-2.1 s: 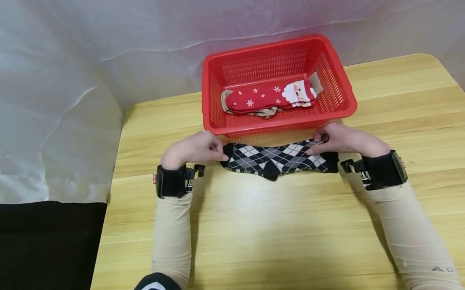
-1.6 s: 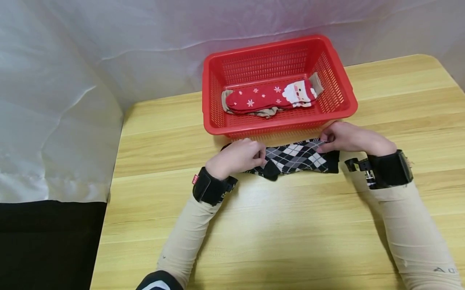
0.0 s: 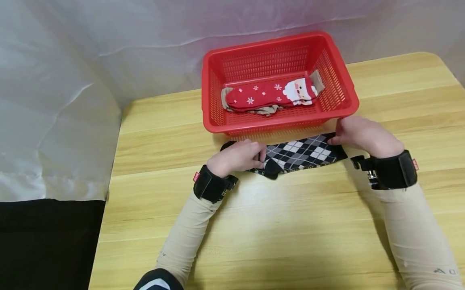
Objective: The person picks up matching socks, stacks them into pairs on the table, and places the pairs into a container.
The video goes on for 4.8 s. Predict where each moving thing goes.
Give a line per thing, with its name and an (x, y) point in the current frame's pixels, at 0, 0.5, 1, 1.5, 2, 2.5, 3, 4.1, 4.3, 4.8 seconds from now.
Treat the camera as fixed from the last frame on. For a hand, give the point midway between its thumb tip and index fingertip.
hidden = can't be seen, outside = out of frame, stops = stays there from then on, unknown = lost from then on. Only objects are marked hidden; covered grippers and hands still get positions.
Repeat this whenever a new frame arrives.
left hand: (260, 166) (262, 173) (260, 172) (257, 171) (264, 168) (262, 170) (256, 168) (261, 155) (257, 153) (261, 150)
right hand: (325, 139) (284, 166) (289, 168) (292, 171) (279, 165) (282, 170) (285, 158) (285, 155) (291, 155) (286, 147)

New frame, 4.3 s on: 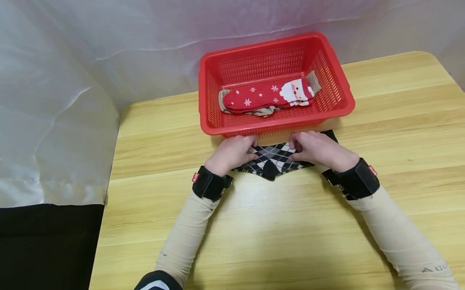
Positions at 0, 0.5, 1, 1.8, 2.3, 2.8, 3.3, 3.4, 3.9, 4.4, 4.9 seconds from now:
left hand: (255, 154) (259, 151) (243, 155) (231, 157) (228, 156) (229, 159) (225, 162) (223, 161) (221, 158) (246, 169) (249, 168)
right hand: (288, 155) (284, 148) (294, 146) (311, 142) (321, 141) (320, 138) (325, 142) (325, 142) (328, 147) (294, 165) (292, 168)

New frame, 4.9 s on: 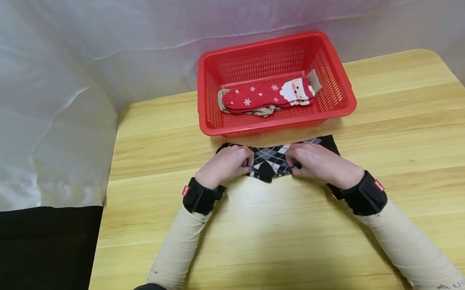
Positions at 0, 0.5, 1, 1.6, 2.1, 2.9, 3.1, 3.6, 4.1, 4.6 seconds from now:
left hand: (248, 169) (246, 174) (243, 176) (260, 179) (254, 176) (262, 163) (265, 165) (241, 163) (245, 160) (247, 158)
right hand: (292, 169) (292, 173) (292, 173) (271, 176) (279, 174) (285, 160) (275, 164) (296, 161) (314, 156) (308, 151)

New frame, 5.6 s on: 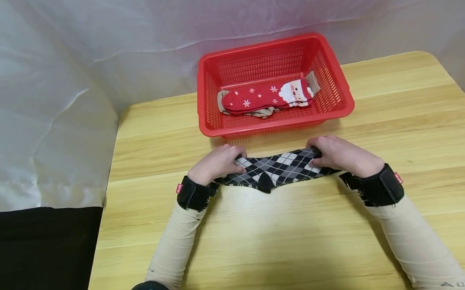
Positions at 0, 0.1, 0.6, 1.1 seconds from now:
black argyle sock pair: (277, 170) (277, 170) (273, 168) (282, 148)
left hand: (242, 167) (241, 168) (234, 168) (227, 146)
right hand: (306, 158) (305, 158) (307, 156) (323, 133)

